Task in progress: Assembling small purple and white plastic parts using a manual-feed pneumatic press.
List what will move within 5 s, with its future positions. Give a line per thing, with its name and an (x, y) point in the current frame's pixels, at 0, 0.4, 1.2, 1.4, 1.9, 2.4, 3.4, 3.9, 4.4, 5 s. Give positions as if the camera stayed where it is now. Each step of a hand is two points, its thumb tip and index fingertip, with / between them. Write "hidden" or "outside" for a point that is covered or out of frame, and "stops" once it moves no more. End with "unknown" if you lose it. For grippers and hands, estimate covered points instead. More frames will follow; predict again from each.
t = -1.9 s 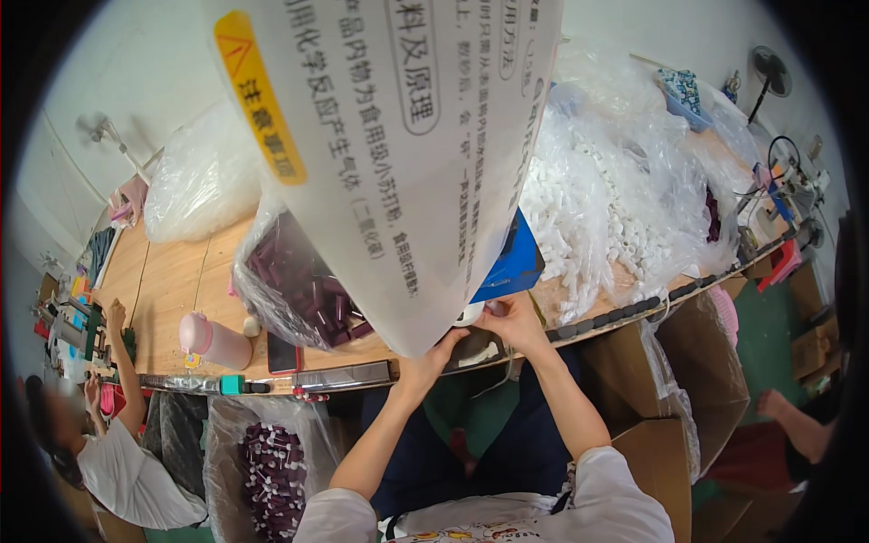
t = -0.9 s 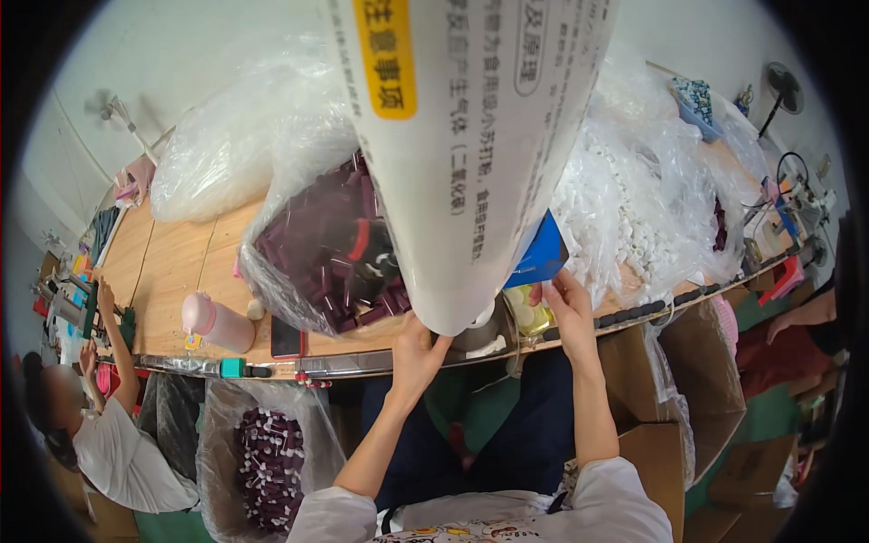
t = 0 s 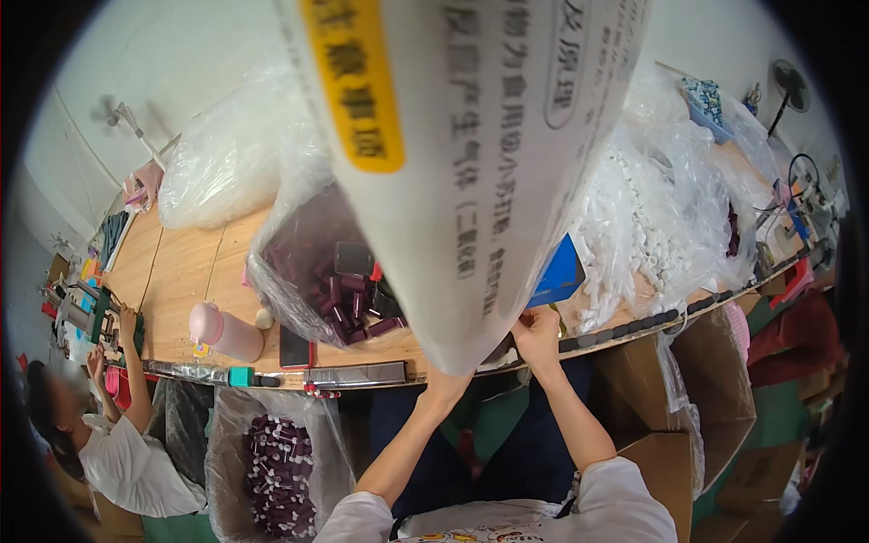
left hand: (485, 337)/(477, 321) (474, 337)/(467, 322) (360, 352)/(356, 333) (377, 337)/(374, 322) (475, 336)/(470, 317) (463, 332)/(452, 314) (483, 341)/(477, 321) (484, 345)/(474, 320) (500, 334)/(493, 305) (501, 320)/(492, 296)
right hand: (502, 314)/(503, 304) (502, 314)/(502, 300) (511, 319)/(508, 311) (636, 262)/(637, 257) (629, 273)/(629, 267) (553, 308)/(557, 297) (497, 332)/(489, 328) (574, 277)/(568, 265) (579, 277)/(577, 261) (573, 272)/(579, 251)

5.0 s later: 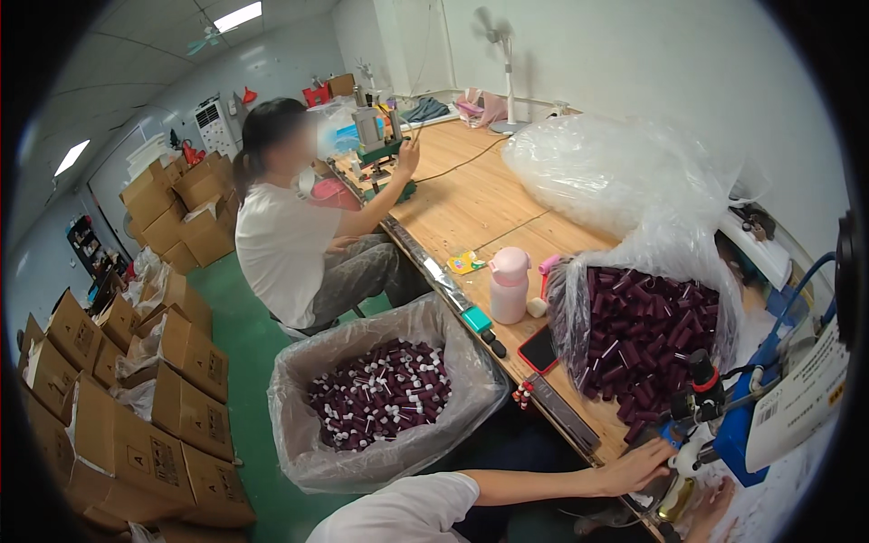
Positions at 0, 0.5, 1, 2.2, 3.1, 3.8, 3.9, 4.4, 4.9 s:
left hand: (663, 475)/(676, 455) (492, 409)/(490, 400) (512, 394)/(517, 375) (533, 404)/(537, 401) (541, 354)/(544, 321) (550, 358)/(554, 325) (549, 361)/(553, 326) (547, 331)/(547, 323) (548, 314)/(545, 318)
right hand: (704, 491)/(721, 481) (666, 480)/(676, 470) (652, 472)/(661, 466) (701, 508)/(706, 502) stops

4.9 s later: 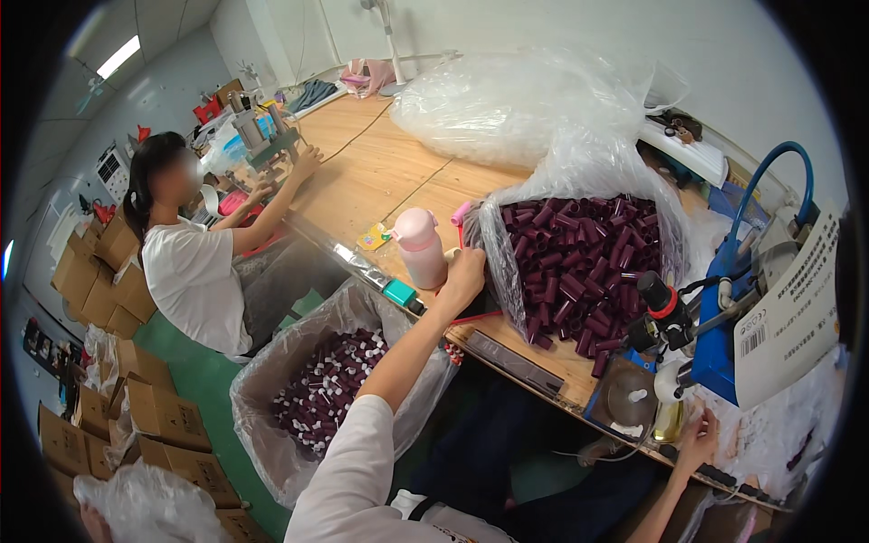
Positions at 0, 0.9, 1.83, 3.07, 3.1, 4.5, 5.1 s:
left hand: (475, 263)/(473, 267) (506, 310)/(515, 300) (572, 518)/(587, 515) (565, 466)/(577, 459) (566, 466)/(577, 460) (567, 383)/(573, 380) (619, 491)/(623, 508)
right hand: (700, 421)/(705, 411) (701, 426)/(705, 421) (682, 534)/(696, 529) (723, 419)/(732, 403) (720, 419)/(726, 401) (736, 446)/(740, 436) (739, 426)/(743, 422)

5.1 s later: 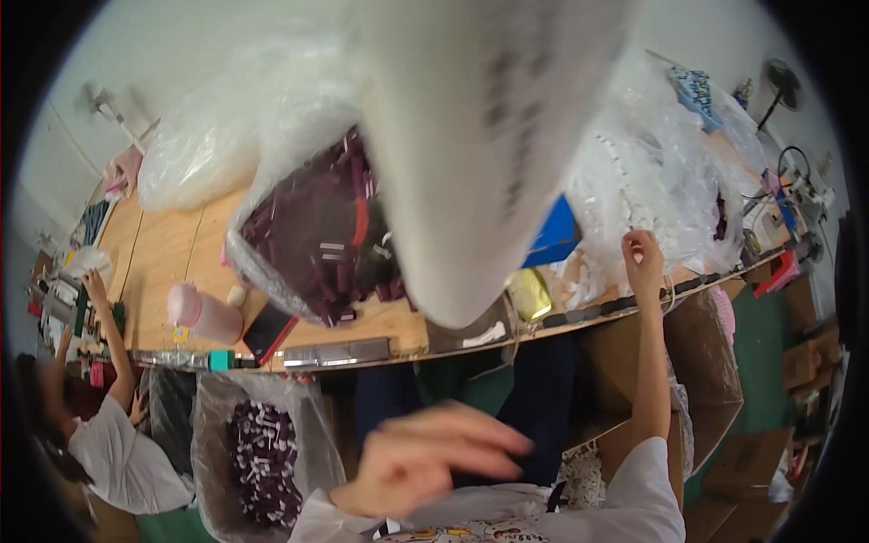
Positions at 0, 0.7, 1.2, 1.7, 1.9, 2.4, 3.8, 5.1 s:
purple plastic tube: hidden hidden hidden (437, 312) (440, 312) (435, 314) (431, 303) (417, 300)
small white plastic insert: (637, 254) (544, 279) (515, 280) (501, 278) (493, 279) hidden hidden hidden
left hand: (446, 454)/(491, 451) (391, 298)/(386, 294) (453, 294)/(449, 275) (462, 310)/(459, 289) (469, 311)/(462, 284) (461, 313)/(456, 294) (459, 302)/(448, 281) (446, 295)/(444, 275)
right hand: (622, 243)/(623, 238) (520, 280)/(522, 274) (522, 283)/(518, 266) (506, 280)/(501, 268) (498, 281)/(494, 267) (469, 303)/(461, 291) (510, 276)/(509, 259) (578, 272)/(581, 268)

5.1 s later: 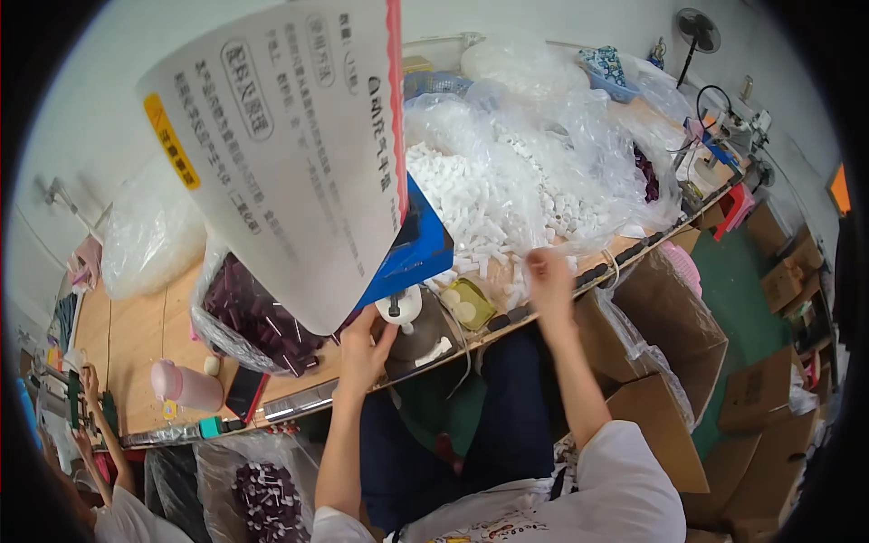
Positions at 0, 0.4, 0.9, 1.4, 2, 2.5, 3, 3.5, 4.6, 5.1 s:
purple plastic tube: (376, 330) (387, 332) (400, 335) (402, 334) (403, 333) (400, 339) (367, 354) hidden hidden hidden
purple plastic tube: hidden hidden hidden hidden hidden hidden hidden hidden (378, 324) (401, 335)
left hand: (401, 320)/(395, 302) (401, 319)/(398, 305) (419, 330)/(408, 313) (423, 327)/(410, 312) (418, 327)/(407, 314) (419, 334)/(401, 309) (380, 354)/(373, 341) (329, 339)/(315, 331) (401, 321)/(390, 311) (421, 334)/(408, 313)
right hand: (523, 271)/(525, 267) (568, 274)/(572, 268) (561, 272)/(566, 268) (507, 293)/(512, 282) (419, 321)/(414, 314) (502, 259)/(495, 257) (482, 271)/(481, 263) (410, 331)/(410, 316) (571, 268)/(579, 270) (473, 300)/(475, 293)

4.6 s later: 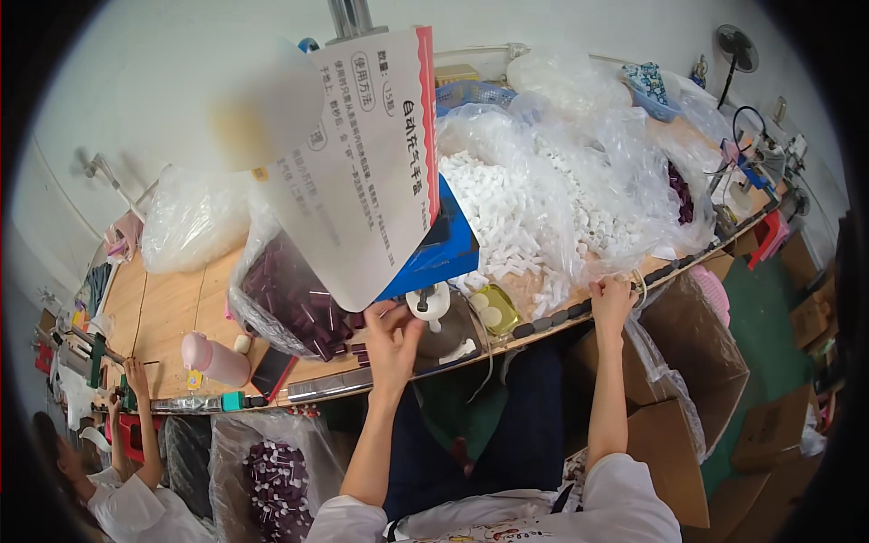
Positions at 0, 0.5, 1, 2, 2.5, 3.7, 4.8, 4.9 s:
purple plastic tube: (402, 323) (423, 335) (420, 333) (418, 343) (426, 333) hidden hidden hidden
purple plastic tube: hidden hidden hidden hidden hidden (378, 357) (427, 337) (433, 335)
left hand: (424, 322)/(415, 312) (443, 336)/(432, 315) (443, 336)/(436, 315) (441, 348)/(429, 317) (447, 331)/(437, 313) (374, 363)/(374, 349) (429, 323)/(424, 314) (443, 328)/(435, 319)
right hand: (594, 285)/(602, 287) (495, 308)/(497, 301) (443, 318)/(440, 313) (510, 278)/(506, 268) (466, 307)/(465, 298) (572, 240)/(578, 234) (508, 310)/(509, 307) (501, 312)/(502, 308)

